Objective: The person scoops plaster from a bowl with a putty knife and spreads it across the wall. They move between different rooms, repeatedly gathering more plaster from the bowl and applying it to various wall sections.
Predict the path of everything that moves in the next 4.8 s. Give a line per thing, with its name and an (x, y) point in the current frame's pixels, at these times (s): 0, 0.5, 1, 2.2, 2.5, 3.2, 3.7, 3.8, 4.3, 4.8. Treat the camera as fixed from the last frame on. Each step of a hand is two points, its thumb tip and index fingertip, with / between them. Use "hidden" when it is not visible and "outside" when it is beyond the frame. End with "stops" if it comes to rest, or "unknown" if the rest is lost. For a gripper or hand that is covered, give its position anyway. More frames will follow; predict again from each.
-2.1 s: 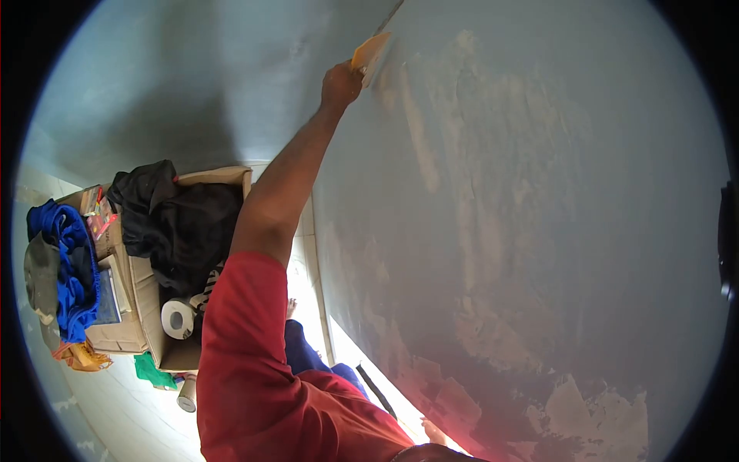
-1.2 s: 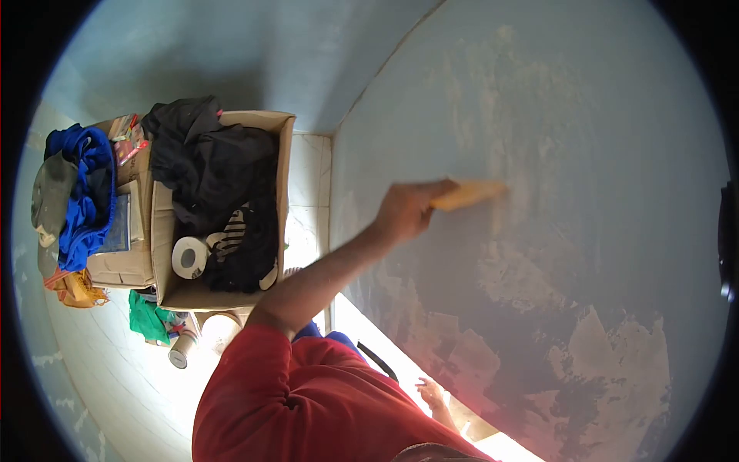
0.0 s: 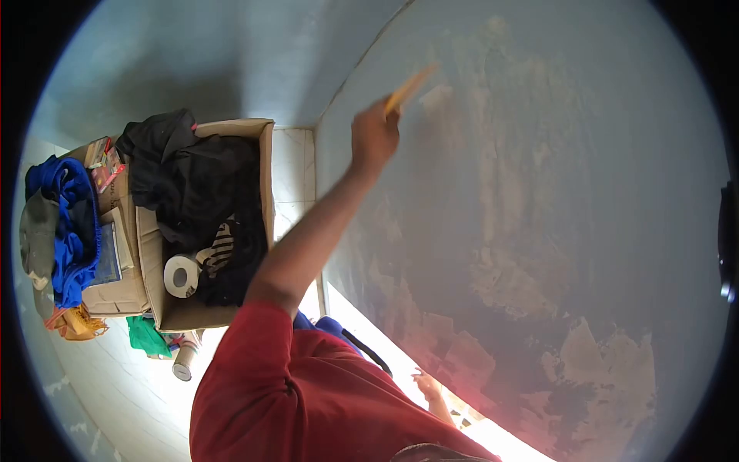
orange putty knife: (409, 89) (424, 97) (452, 166) (438, 269) (361, 337) (425, 277) (473, 276) (467, 302) (457, 246) (435, 298)
left hand: (397, 112)/(395, 97) (411, 108)/(407, 103) (436, 182)/(440, 171) (413, 270)/(427, 263) (358, 350)/(358, 336) (414, 300)/(414, 282) (466, 298)/(463, 278) (452, 324)/(452, 305) (443, 258)/(447, 240) (415, 305)/(430, 295)
right hand: (410, 379)/(409, 373) (408, 394)/(409, 383) (413, 380)/(414, 369) (406, 386)/(405, 375) (404, 378)/(401, 364) (398, 407)/(398, 396) (388, 418)/(390, 409) (390, 419)/(389, 412) (404, 402)/(407, 390) (401, 410)/(405, 399)

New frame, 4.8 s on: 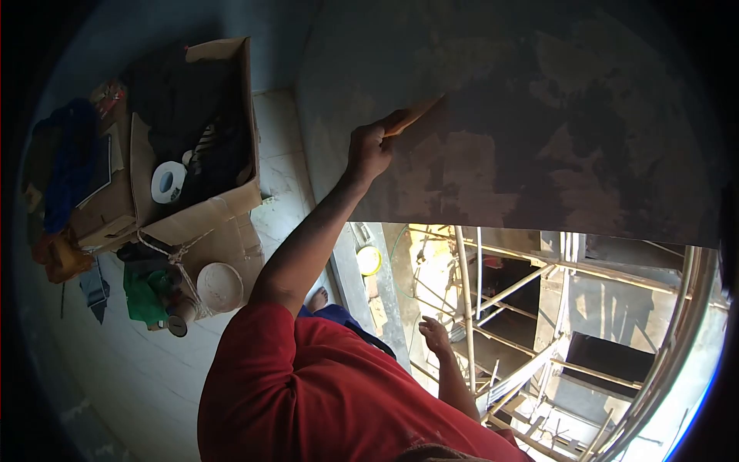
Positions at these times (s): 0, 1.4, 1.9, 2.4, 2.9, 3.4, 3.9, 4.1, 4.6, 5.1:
orange putty knife: (411, 117) (402, 87) (311, 263) (308, 317) (314, 333) (250, 337) (194, 347) (181, 354) (178, 361) (177, 352)
round bowl of plaster: (219, 286) (219, 286) (219, 286) (219, 286) (220, 286) (216, 294) (180, 329) (177, 340) (186, 342) (187, 334)
left hand: (394, 132)/(404, 111) (391, 96)/(394, 87) (304, 271)/(301, 261) (273, 335)/(275, 328) (217, 298)/(218, 296) (212, 311)/(210, 300) (180, 351)/(173, 319) (179, 363)/(170, 327) (183, 367)/(174, 326) (182, 363)/(176, 324)
right hand: (422, 329)/(424, 317) (414, 349)/(415, 341) (332, 308)/(332, 296) (313, 333)/(310, 324) (323, 337)/(319, 329) (257, 342)/(259, 326) (209, 358)/(202, 344) (198, 365)/(188, 355) (198, 373)/(189, 363) (197, 364)/(187, 352)

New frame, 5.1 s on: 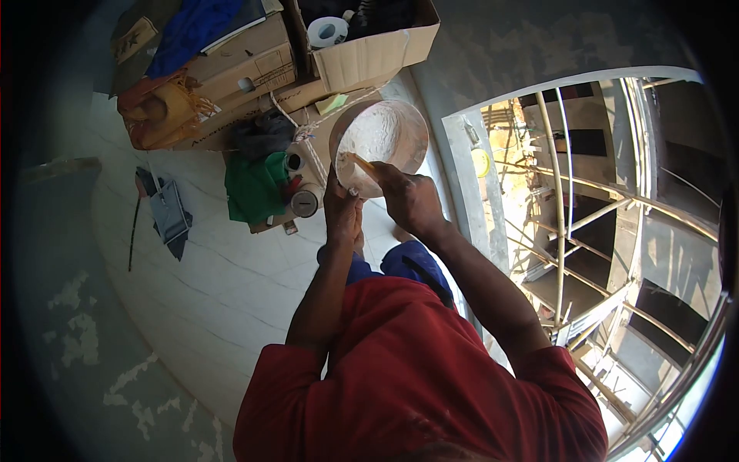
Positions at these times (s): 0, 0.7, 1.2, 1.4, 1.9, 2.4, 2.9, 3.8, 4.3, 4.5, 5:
orange putty knife: (361, 167) (374, 167) (372, 173) (382, 170) (441, 201) (410, 192) (522, 129) (545, 67) (518, 18) (512, 16) (510, 15)
round bowl of plaster: (379, 146) (374, 141) (379, 146) (369, 148) (355, 158) stops
left hand: (358, 190)/(340, 159) (344, 190)/(341, 164) (349, 194)/(347, 170) (342, 194)/(351, 173) (344, 170)/(342, 170) (345, 183)/(365, 143) (483, 110)/(443, 88) outside outside outside outside
right hand: (390, 179)/(379, 163) (388, 167)/(383, 151) (388, 177)/(385, 156) (399, 164)/(393, 152) (451, 198)/(449, 190) (426, 188)/(419, 178) (535, 131)/(522, 119) (553, 65)/(539, 61) (526, 14)/(513, 17) (520, 11)/(508, 16) (519, 10)/(509, 14)

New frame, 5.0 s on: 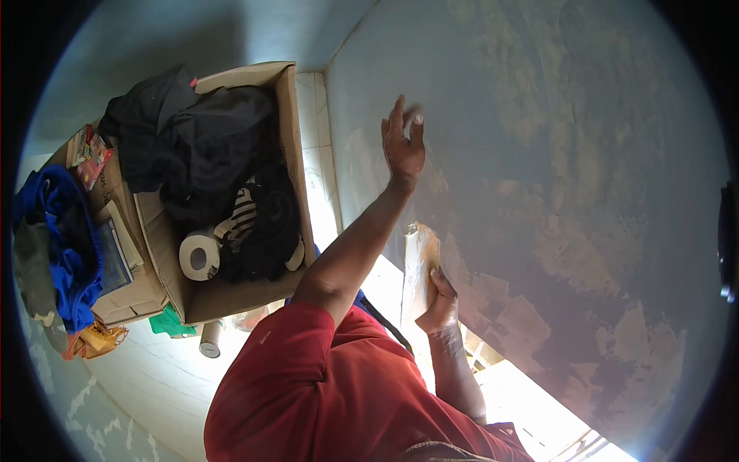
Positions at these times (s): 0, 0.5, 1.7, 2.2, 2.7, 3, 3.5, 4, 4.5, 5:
orange putty knife: (419, 270) (418, 288) (373, 295) (398, 217) (379, 97) (350, 72) (355, 26) outside (391, 24) (403, 14)
left hand: (420, 120)/(393, 99) (403, 233)/(382, 213) (365, 325)/(359, 291) (405, 239)/(387, 209) (385, 106)/(359, 81) (364, 86)/(343, 76) (361, 39)/(356, 38) (394, 14)/(391, 8) (388, 44)/(383, 33) (397, 29)/(393, 26)
right hand: (434, 272)/(423, 255) (434, 304)/(428, 275) (420, 330)/(416, 314) (430, 329)/(428, 323) (429, 305)/(428, 297) (429, 336)/(430, 329) (430, 346)/(431, 342) (429, 356)/(430, 352) (433, 334)/(435, 330) (428, 350)/(430, 345)

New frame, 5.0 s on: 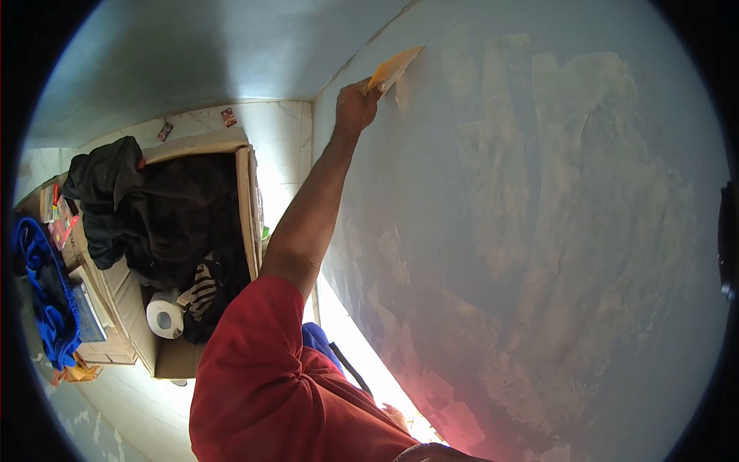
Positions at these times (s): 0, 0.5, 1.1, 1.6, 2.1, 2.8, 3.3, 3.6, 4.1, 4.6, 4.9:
orange putty knife: (393, 69) (419, 150) (417, 236) (438, 288) (445, 239) (388, 74) (455, 91) (421, 19) (438, 93) (366, 162) (371, 75)
left hand: (382, 89)/(379, 83) (405, 170)/(405, 154) (407, 265)/(410, 246) (416, 294)/(424, 278) (418, 250)/(427, 242) (385, 111)/(385, 107) (435, 108)/(434, 90) (410, 45)/(403, 42) (423, 111)/(419, 97) (362, 183)/(361, 173) (369, 95)/(363, 91)
right hand: (380, 410)/(383, 403) (384, 401)/(387, 393) (388, 398)/(391, 389) (377, 403)/(379, 395) (387, 403)/(392, 395) (382, 403)/(386, 395) (377, 409)/(378, 402) (392, 401)/(395, 395) (384, 406)/(386, 400) (396, 398)/(398, 390) (383, 414)/(386, 407)

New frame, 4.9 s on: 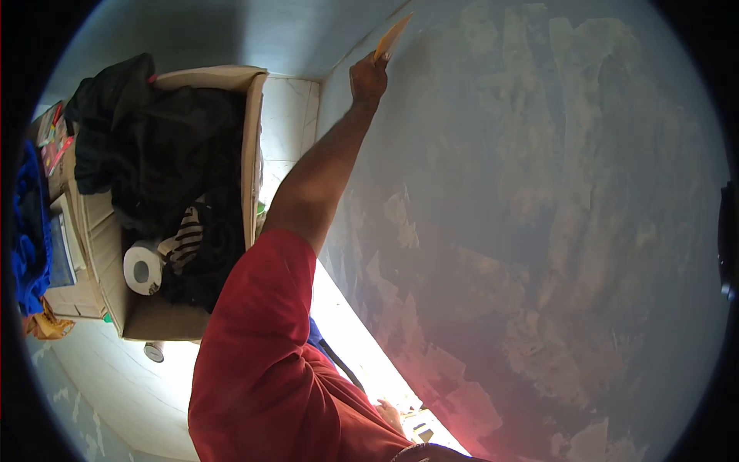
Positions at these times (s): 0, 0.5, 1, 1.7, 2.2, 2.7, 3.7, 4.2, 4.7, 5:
orange putty knife: (391, 38) (383, 91) (403, 53) (417, 177) (386, 89) (403, 71) (372, 112) (368, 127) (385, 138) (402, 217)
left hand: (388, 56)/(382, 54) (382, 108)/(380, 102) (391, 66)/(387, 60) (391, 191)/(403, 174) (380, 109)/(376, 107) (390, 85)/(385, 80) (373, 131)/(367, 127) (365, 147)/(361, 140) (375, 154)/(373, 144) (382, 222)/(383, 208)
right hand: (375, 406)/(378, 399) (386, 395)/(386, 392) (374, 409)/(377, 404) (381, 398)/(382, 393) (388, 394)/(390, 388) (375, 409)/(378, 404) (381, 402)/(385, 396) (391, 386)/(394, 381) (369, 409)/(371, 404) (383, 390)/(385, 384)

